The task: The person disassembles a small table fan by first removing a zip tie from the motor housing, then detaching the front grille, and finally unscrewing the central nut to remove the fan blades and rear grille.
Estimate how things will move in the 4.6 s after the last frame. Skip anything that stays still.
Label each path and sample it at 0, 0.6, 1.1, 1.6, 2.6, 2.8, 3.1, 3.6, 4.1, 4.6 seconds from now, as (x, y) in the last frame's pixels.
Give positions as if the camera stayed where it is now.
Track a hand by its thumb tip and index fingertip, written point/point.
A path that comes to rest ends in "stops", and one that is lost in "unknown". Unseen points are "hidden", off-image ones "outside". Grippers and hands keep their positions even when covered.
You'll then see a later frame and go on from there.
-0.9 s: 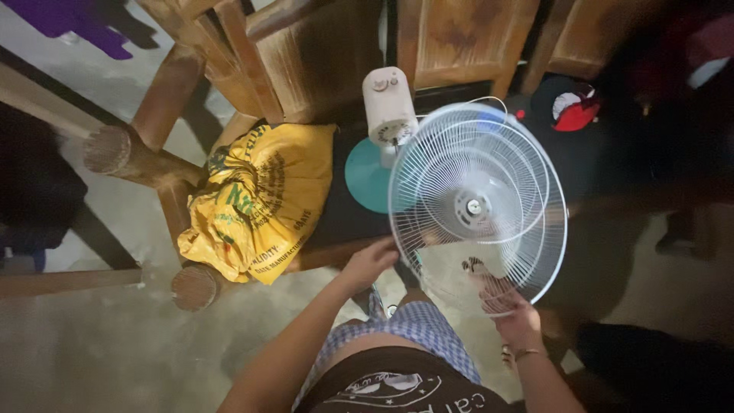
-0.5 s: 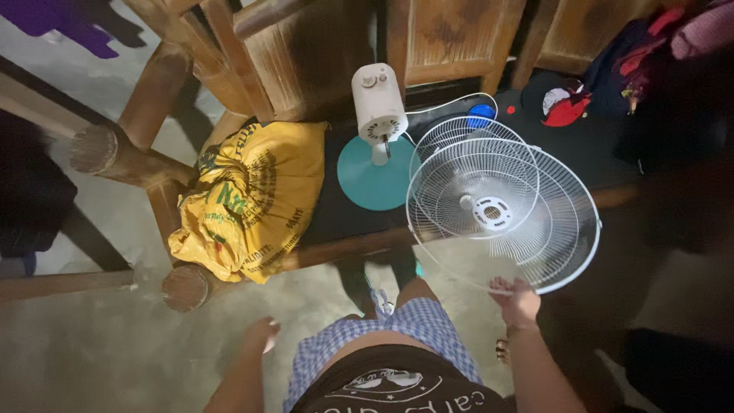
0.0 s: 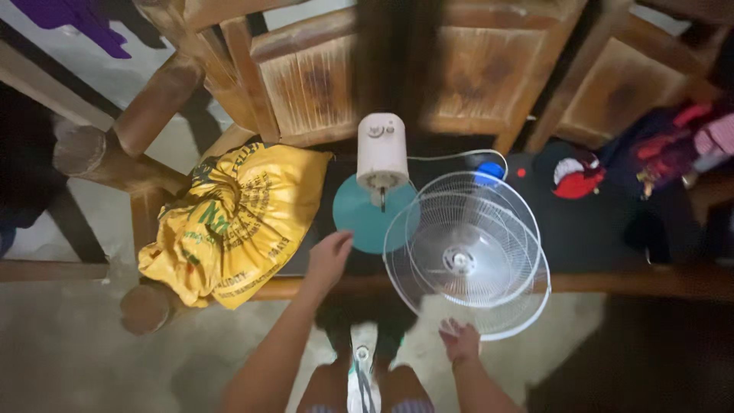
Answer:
white wire rear fan grille: (463, 262) (457, 238) (460, 232) stops
white fan body with teal base: (380, 184) (380, 184) (380, 184) (380, 184) (381, 182) (380, 171) (389, 164) (389, 160) (382, 169) (397, 163)
left hand: (349, 243)/(349, 235) (365, 207)/(367, 213) (366, 248)/(365, 243) (246, 346)/(244, 344) (232, 299)/(228, 291) (300, 241)/(299, 229) (367, 184)/(367, 173) (407, 148)/(379, 124) (399, 153)/(369, 129) (308, 190)/(275, 169)
right hand: (469, 319)/(460, 317) (443, 309)/(456, 300) (433, 275)/(433, 267) (467, 357)/(469, 351) (378, 179)/(407, 149) (382, 164)/(408, 134) (402, 141)/(423, 119) (432, 175)/(427, 171) (382, 190)/(386, 186) (410, 145)/(406, 148)

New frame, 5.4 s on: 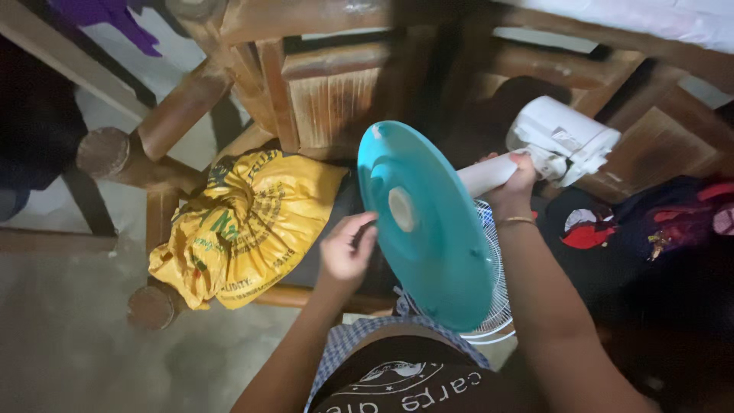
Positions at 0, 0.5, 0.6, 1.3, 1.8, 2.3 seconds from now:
white fan body with teal base: (482, 181) (469, 185) (475, 189) (463, 190) (441, 181) (379, 211)
left hand: (375, 229)/(371, 209) (389, 226)/(387, 222) (392, 231)/(389, 225) (404, 225)/(405, 180) (394, 143)/(399, 119) (415, 181)/(389, 140)
right hand: (513, 156)/(500, 154) (509, 164)/(508, 163) (520, 164)/(517, 163) (458, 180)/(469, 167) (447, 184)/(439, 174) (391, 198)/(377, 194)

